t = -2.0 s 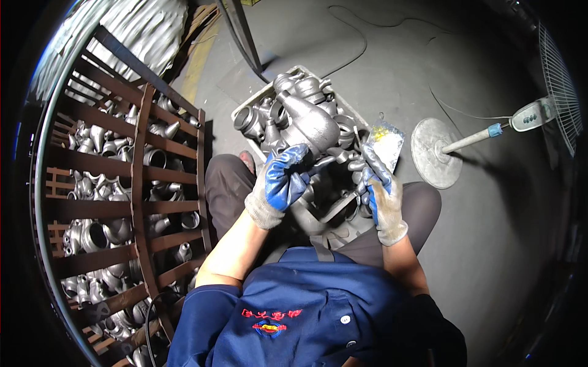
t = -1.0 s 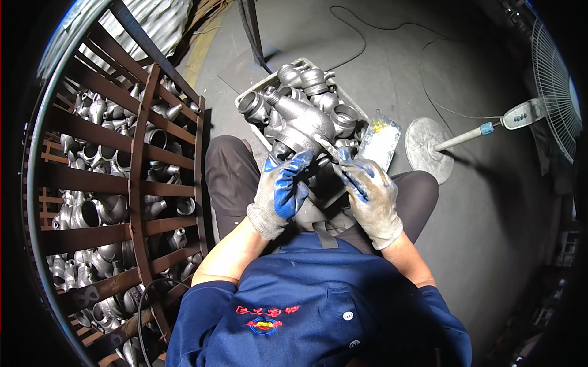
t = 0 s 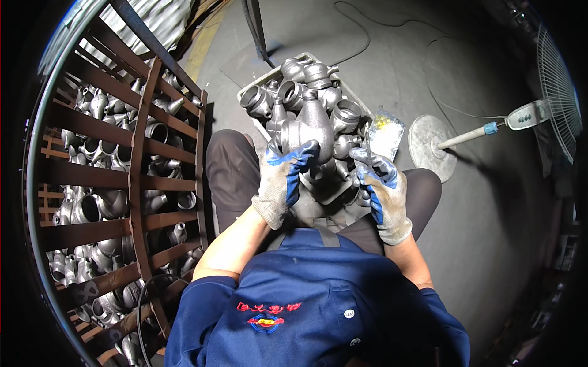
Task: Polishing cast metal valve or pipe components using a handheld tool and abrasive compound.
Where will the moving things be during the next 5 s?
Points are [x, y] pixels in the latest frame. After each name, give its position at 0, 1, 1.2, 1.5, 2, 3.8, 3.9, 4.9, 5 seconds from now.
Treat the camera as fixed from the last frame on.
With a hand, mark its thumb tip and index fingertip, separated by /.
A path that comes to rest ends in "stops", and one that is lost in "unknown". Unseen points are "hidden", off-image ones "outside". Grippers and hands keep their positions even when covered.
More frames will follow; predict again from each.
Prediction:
flat metal hand tool: [368, 147] [379, 117] [395, 125] [393, 131] [385, 143] [357, 156] [358, 156] [360, 154] [356, 152]
silver cast valve body: [310, 134] [342, 167] [345, 160] [341, 155] [328, 153] hidden hidden hidden hidden
silver cast valve body: hidden [296, 143] [296, 143] [296, 143] [296, 143] [296, 143] [296, 143] [306, 142] [311, 139]
left hand: [307, 142]/[307, 137] [328, 184]/[333, 165] [321, 160]/[319, 126] [294, 145]/[309, 143] [282, 137]/[293, 131] unknown
right hand: [360, 176]/[360, 157] [367, 133]/[357, 129] [378, 135]/[366, 132] [379, 138]/[373, 137] [371, 153]/[362, 144] [351, 163]/[339, 169] [352, 164]/[340, 169] [352, 164]/[342, 160] [348, 163]/[336, 161]

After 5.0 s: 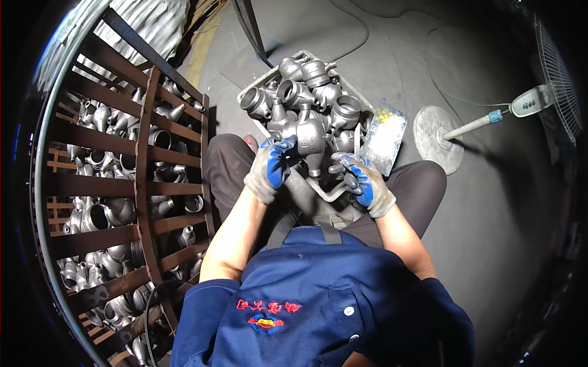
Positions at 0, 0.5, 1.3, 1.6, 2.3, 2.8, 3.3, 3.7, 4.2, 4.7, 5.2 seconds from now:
flat metal hand tool: [356, 147] [365, 135] [379, 115] [372, 116] [341, 163] [327, 167] [332, 173] [334, 178] [332, 170] stops
silver cast valve body: [308, 137] [323, 145] [337, 169] [331, 166] [311, 151] stops
left hand: [291, 141]/[297, 137] [306, 169]/[309, 154] [314, 182]/[316, 167] [318, 180]/[318, 164] [310, 186]/[314, 168] [303, 195]/[317, 175] [303, 196]/[318, 176] [301, 200]/[317, 183] [302, 199]/[314, 183] [302, 194]/[312, 164] [307, 190]/[317, 174]
right hand: [349, 159]/[337, 157] [341, 156]/[325, 157] [364, 132]/[356, 122] [354, 147]/[350, 127] [354, 188]/[349, 157] [348, 193]/[340, 178] [356, 197]/[350, 183] [358, 192]/[342, 176] [356, 195]/[349, 179] stops

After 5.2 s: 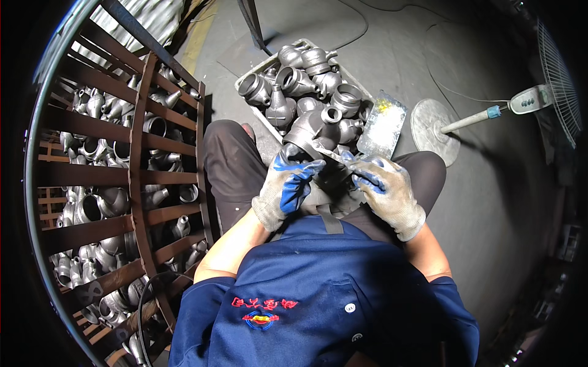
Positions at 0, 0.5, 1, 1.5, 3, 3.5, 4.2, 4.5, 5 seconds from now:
flat metal hand tool: [334, 157] [337, 160] [336, 155] [340, 163] [376, 153] [371, 143] [376, 151] [380, 155] [396, 152]
silver cast valve body: [313, 133] [314, 133] [314, 134] [315, 135] [317, 150] [334, 161] [339, 161] [342, 168] [346, 160]
left hand: [309, 177]/[319, 160] [309, 179]/[318, 161] [305, 159]/[311, 149] [306, 163]/[310, 147] [299, 156]/[311, 140] [330, 162]/[331, 158] [327, 169]/[323, 147] [341, 183]/[340, 144] [337, 181]/[338, 151]
right hand: [357, 180]/[351, 167] [360, 182]/[354, 167] [359, 178]/[352, 164] [366, 184]/[353, 163] [363, 179]/[366, 147] [347, 164]/[355, 134] [351, 169]/[358, 142] [354, 168]/[362, 145] [365, 158]/[375, 141]

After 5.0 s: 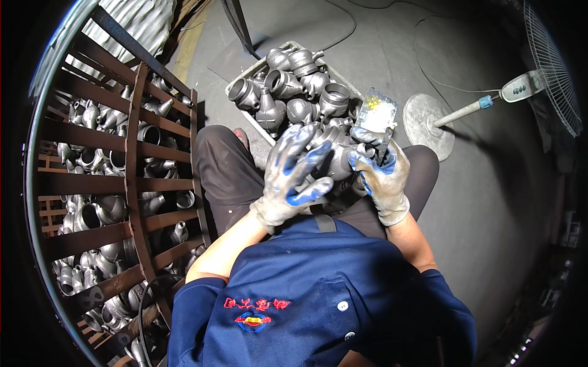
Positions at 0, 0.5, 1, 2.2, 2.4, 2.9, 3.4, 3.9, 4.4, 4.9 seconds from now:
flat metal hand tool: [384, 147] [397, 135] [379, 129] hidden hidden [344, 146] [340, 148] [345, 137] [347, 127] [355, 120]
silver cast valve body: [334, 158] [335, 149] [326, 147] [275, 129] [109, 47] hidden hidden hidden hidden hidden
silver cast valve body: [244, 94] [244, 94] [244, 94] [244, 94] [244, 94] [244, 94] [246, 91] [262, 91] [318, 146] [307, 138]
left hand: [326, 180]/[326, 149] [294, 154]/[308, 145] [281, 138]/[298, 140] [259, 117]/[252, 107] [71, 101]/[73, 88] unknown
right hand: [353, 155]/[363, 137] [368, 139]/[372, 123] [363, 134]/[363, 134] [357, 148]/[343, 150] [350, 161]/[347, 151] [339, 160]/[329, 158] [336, 159]/[328, 157] [340, 149]/[327, 147] [338, 149]/[333, 132] [352, 141]/[355, 112]

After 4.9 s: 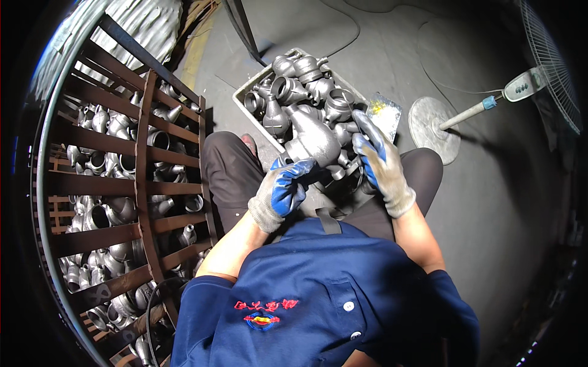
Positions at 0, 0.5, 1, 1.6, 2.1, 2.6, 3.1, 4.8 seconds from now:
flat metal hand tool: [358, 122] [330, 148] [330, 151] [350, 163] [354, 149] [357, 111] [351, 139] [361, 145]
silver cast valve body: [312, 140] [294, 124] [296, 125] [296, 130] [298, 138] [315, 151] [314, 149] [326, 147]
left hand: [296, 182]/[314, 165] [295, 179]/[306, 157] [295, 179]/[308, 153] [306, 163]/[302, 143] [301, 150]/[298, 138] [328, 175]/[321, 155] [315, 165]/[319, 147] [305, 166]/[310, 152]
right hand: [356, 142]/[358, 115] [348, 179]/[341, 152] [342, 180]/[336, 161] [348, 178]/[347, 148] [351, 166]/[347, 145] [338, 136]/[340, 108] [329, 165]/[333, 133] [342, 162]/[350, 126]

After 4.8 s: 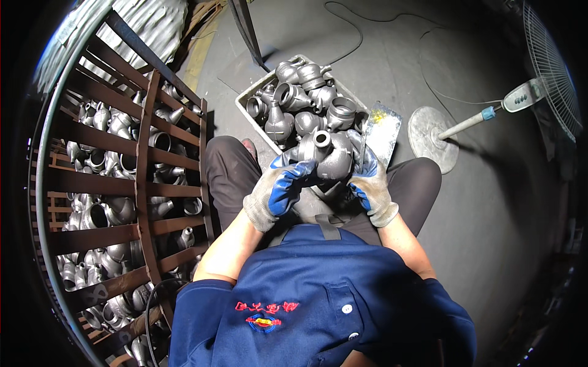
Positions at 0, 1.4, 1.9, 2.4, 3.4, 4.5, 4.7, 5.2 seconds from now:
flat metal hand tool: [362, 154] hidden hidden [350, 153] [382, 165] [378, 163] [365, 160] [347, 147]
silver cast valve body: [329, 156] [311, 160] hidden hidden hidden hidden hidden hidden
silver cast valve body: hidden hidden [319, 163] [319, 163] [319, 163] [322, 163] [318, 161] [315, 150]
right hand: [343, 170]/[352, 135] [345, 174]/[343, 135] [350, 164]/[346, 150] [349, 165]/[352, 147] [385, 170]/[382, 163] [381, 163]/[377, 157] [376, 163]/[367, 157] [352, 163]/[341, 159]

